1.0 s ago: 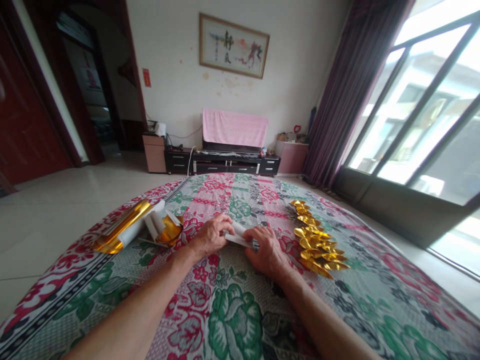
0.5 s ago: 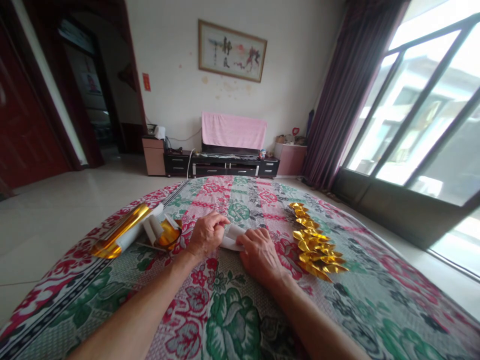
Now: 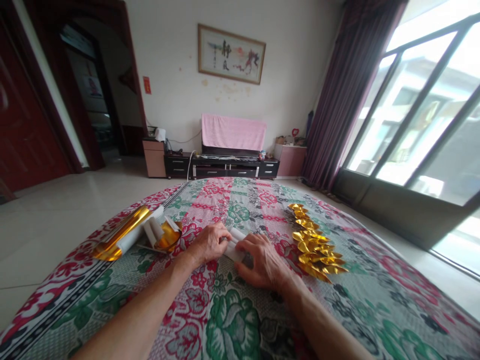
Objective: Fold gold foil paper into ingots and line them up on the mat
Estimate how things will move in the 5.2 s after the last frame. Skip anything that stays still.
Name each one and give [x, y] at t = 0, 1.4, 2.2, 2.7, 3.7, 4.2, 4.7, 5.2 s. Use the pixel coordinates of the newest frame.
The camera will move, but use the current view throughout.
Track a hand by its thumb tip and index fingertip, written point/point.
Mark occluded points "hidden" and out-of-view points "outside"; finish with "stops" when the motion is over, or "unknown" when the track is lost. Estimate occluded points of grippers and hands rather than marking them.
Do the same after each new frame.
left hand: [225, 241]/[232, 242] [223, 240]/[239, 226] [223, 241]/[237, 231] [223, 242]/[233, 243] [226, 241]/[232, 246] [226, 245]/[236, 250] [230, 258]/[235, 252] [230, 257]/[235, 252]
right hand: [240, 264]/[237, 252] [245, 253]/[242, 233] [246, 254]/[242, 239] [245, 253]/[242, 246] [242, 253]/[236, 254] [248, 253]/[237, 253] [253, 260]/[239, 256] [250, 259]/[239, 256]

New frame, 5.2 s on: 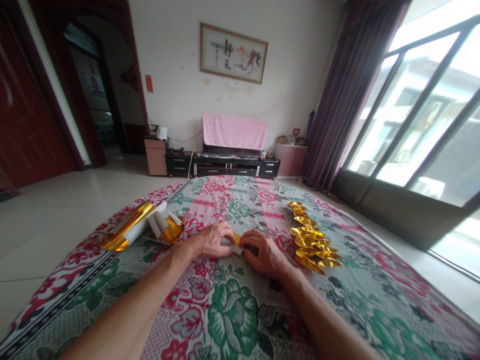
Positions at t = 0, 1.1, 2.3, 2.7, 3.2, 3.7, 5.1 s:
left hand: [230, 250]/[235, 245] [221, 241]/[234, 228] [223, 240]/[232, 241] [224, 239]/[232, 242] [222, 236]/[230, 236] [235, 233]/[228, 233] [232, 237]/[239, 242]

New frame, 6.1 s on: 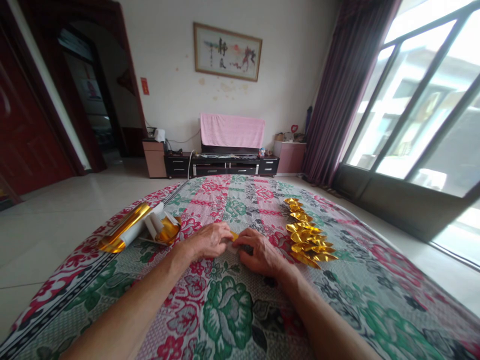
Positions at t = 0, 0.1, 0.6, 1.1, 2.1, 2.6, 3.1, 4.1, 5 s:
right hand: [243, 253]/[233, 248] [244, 255]/[232, 246] [243, 250]/[232, 244] [246, 248]/[233, 239] [248, 245]/[237, 247] stops

